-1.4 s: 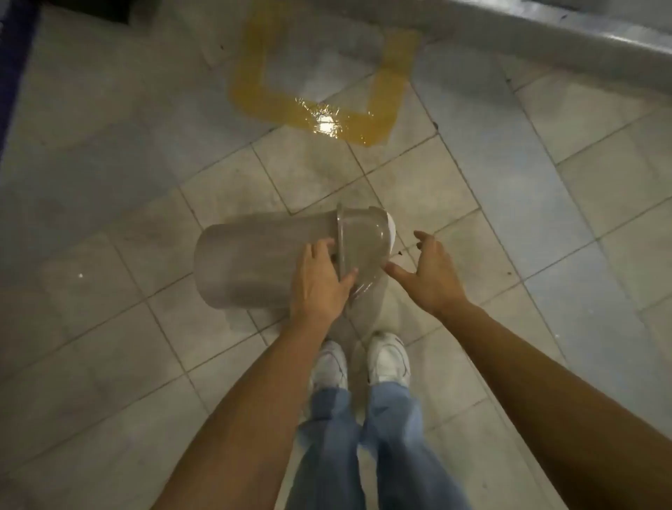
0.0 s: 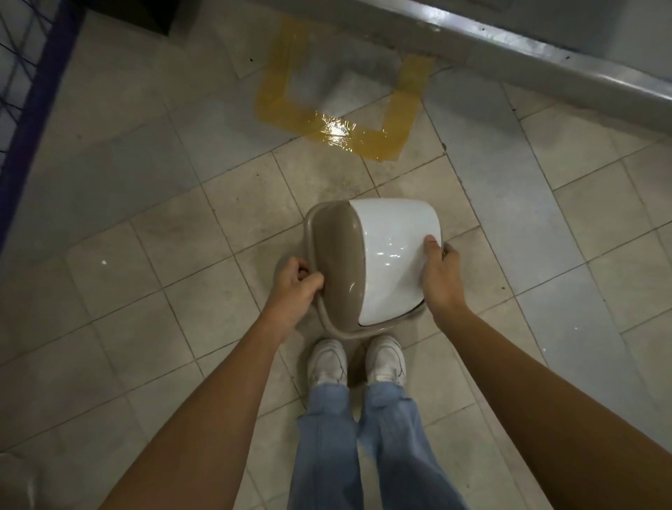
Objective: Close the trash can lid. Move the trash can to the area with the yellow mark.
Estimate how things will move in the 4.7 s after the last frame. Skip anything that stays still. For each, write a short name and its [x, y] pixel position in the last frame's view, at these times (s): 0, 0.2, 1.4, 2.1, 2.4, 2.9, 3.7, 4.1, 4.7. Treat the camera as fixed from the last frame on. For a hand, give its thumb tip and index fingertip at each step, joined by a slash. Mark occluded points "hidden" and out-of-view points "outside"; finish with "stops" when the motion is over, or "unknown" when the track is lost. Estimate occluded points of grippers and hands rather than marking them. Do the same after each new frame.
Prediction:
beige trash can with white swing lid: [372, 267] [365, 266] [341, 253] [340, 220] [342, 198] [337, 169] [334, 123] [336, 105] [341, 75]
left hand: [322, 278]/[320, 271] [311, 282]/[309, 274] [277, 277]/[278, 262] [272, 245]/[268, 222] [270, 222]/[268, 196] [267, 183]/[264, 161] [262, 125]/[278, 120] [263, 106]/[278, 100] [268, 72]/[285, 71]
right hand: [428, 237]/[439, 241] [431, 237]/[420, 239] [412, 257]/[409, 250] [407, 242]/[404, 229] [406, 219]/[403, 207] [405, 181]/[400, 171] [400, 135]/[393, 135] [400, 119]/[394, 118] [407, 88]/[399, 90]

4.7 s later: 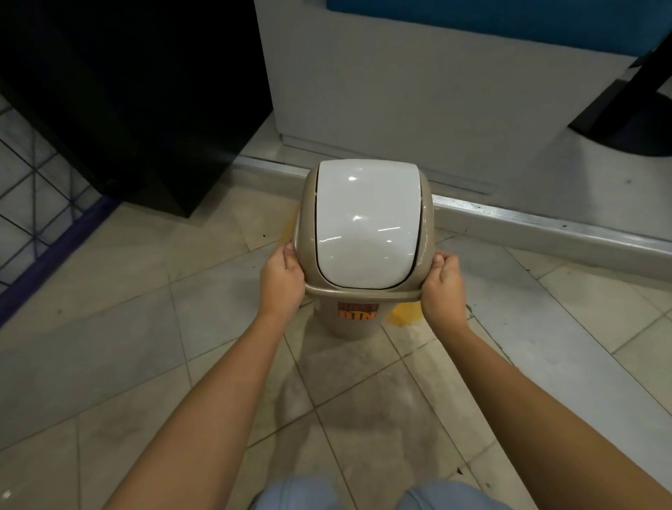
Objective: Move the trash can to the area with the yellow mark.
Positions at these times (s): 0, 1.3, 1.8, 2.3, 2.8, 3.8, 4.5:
beige trash can with white swing lid: [363, 245] [363, 192] [368, 186] [372, 177] [370, 171] [362, 167] [362, 167]
left hand: [287, 244]/[304, 243] [298, 182]/[308, 188] [305, 171]/[315, 178] [313, 162]/[316, 154] [311, 156]/[315, 148] [301, 157]/[308, 146] [304, 162]/[306, 154]
right hand: [438, 254]/[426, 256] [427, 203]/[418, 206] [430, 196]/[422, 197] [433, 184]/[433, 174] [428, 177]/[431, 168] [418, 175]/[422, 163] [418, 174]/[422, 163]

